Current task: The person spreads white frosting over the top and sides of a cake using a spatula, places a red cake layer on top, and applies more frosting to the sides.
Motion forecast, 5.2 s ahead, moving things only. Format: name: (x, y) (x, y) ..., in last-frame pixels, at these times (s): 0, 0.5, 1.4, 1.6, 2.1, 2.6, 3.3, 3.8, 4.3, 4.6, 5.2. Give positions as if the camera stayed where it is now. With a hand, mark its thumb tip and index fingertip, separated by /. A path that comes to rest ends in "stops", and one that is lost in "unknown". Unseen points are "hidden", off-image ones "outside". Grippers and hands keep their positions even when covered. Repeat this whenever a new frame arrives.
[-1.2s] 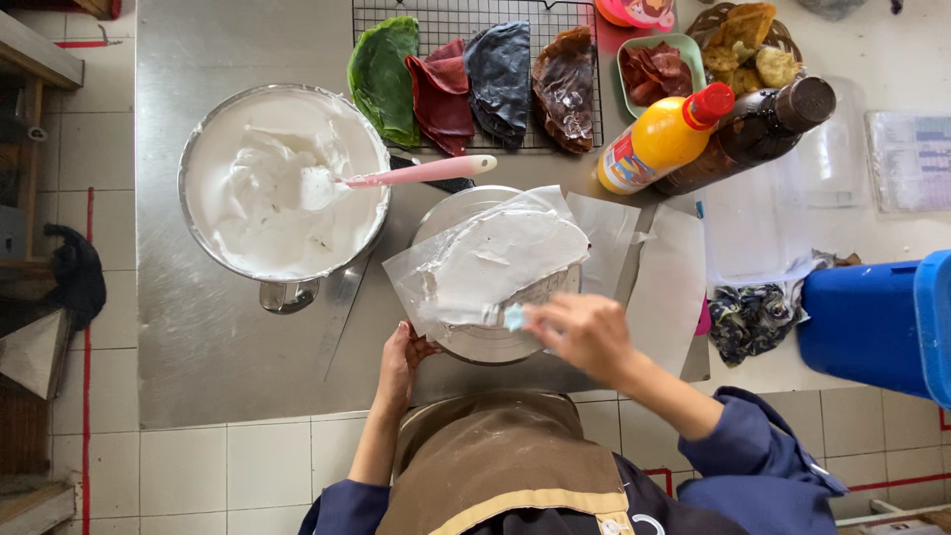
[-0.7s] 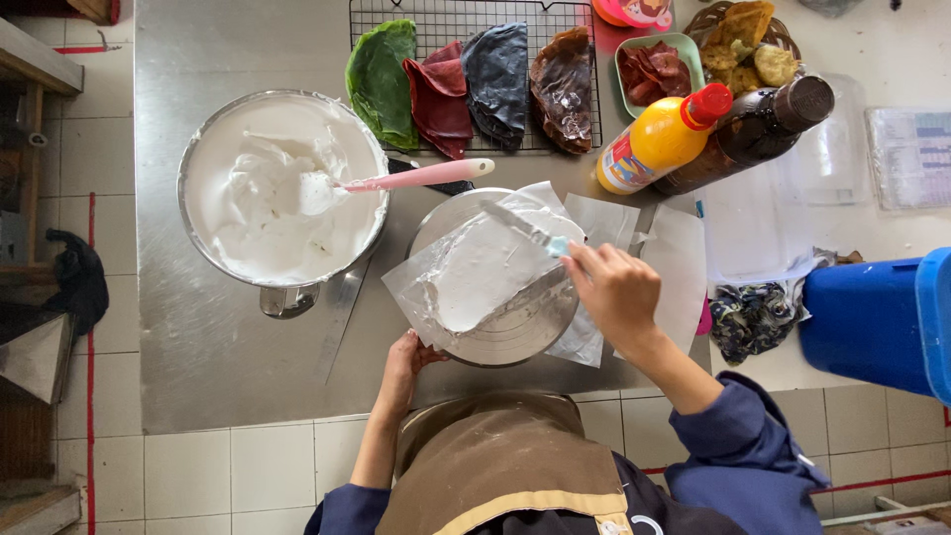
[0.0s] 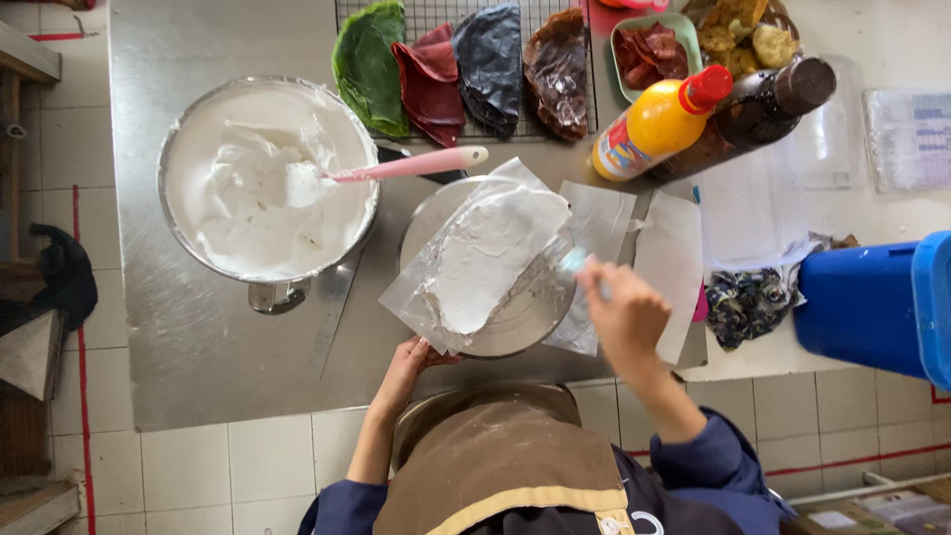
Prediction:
metal icing spatula with light blue handle: (562, 256) (504, 288) hidden hidden hidden hidden hidden hidden hidden hidden hidden
white frosted cake on clear plastic sheet: (490, 257) (491, 254) (473, 251) (470, 251) (481, 253) (475, 250) (475, 248) stops
round metal cake turntable: (489, 267) (492, 263) (484, 257) (481, 258) (486, 255) (481, 251) stops
left hand: (425, 338)/(446, 346) (388, 322)/(428, 305) (394, 323)/(434, 298) (395, 323)/(434, 296) (438, 315)/(433, 288) (430, 309)/(425, 282) (430, 306)/(426, 279) (430, 309)/(423, 281) (445, 309)/(436, 289) (449, 316)/(434, 287) (449, 316)/(434, 286)
right hand: (581, 270)/(590, 269) (536, 309)/(539, 286) (442, 300)/(449, 300) (452, 326)/(459, 326) (448, 306)/(456, 306) (449, 332)/(454, 331) (463, 341)/(467, 342) (443, 311)/(452, 310) (434, 284)/(442, 284) (431, 284)/(436, 282) (446, 306)/(450, 299)

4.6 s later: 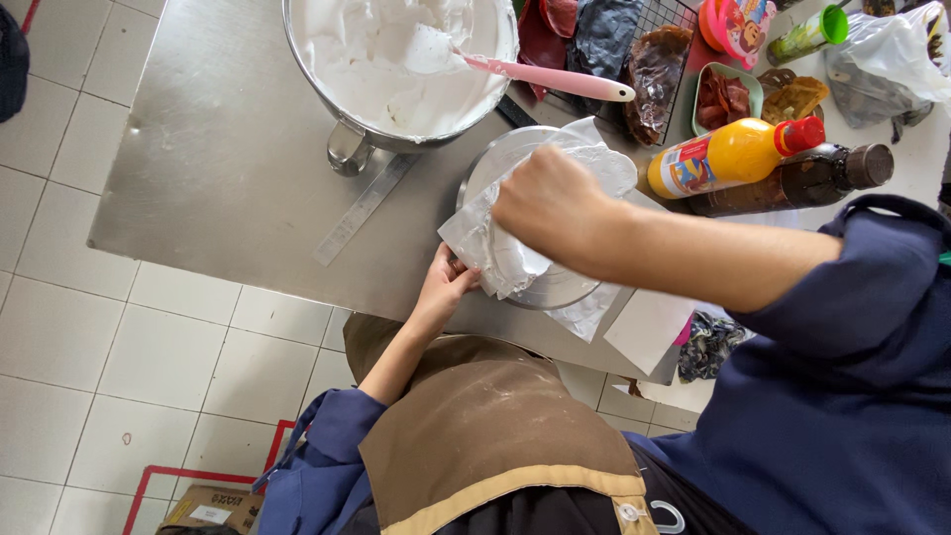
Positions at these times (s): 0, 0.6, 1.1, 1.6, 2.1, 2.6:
left hand: (479, 267)/(469, 236) (479, 268)/(470, 234) (483, 271)/(495, 278) (467, 257)/(486, 258) (468, 257)/(487, 260) (467, 257)/(481, 250)
right hand: (538, 219)/(544, 218) (543, 245)/(553, 240) (545, 207)/(552, 209) (545, 244)/(553, 248) (571, 170)/(574, 170) (551, 241)/(560, 242)

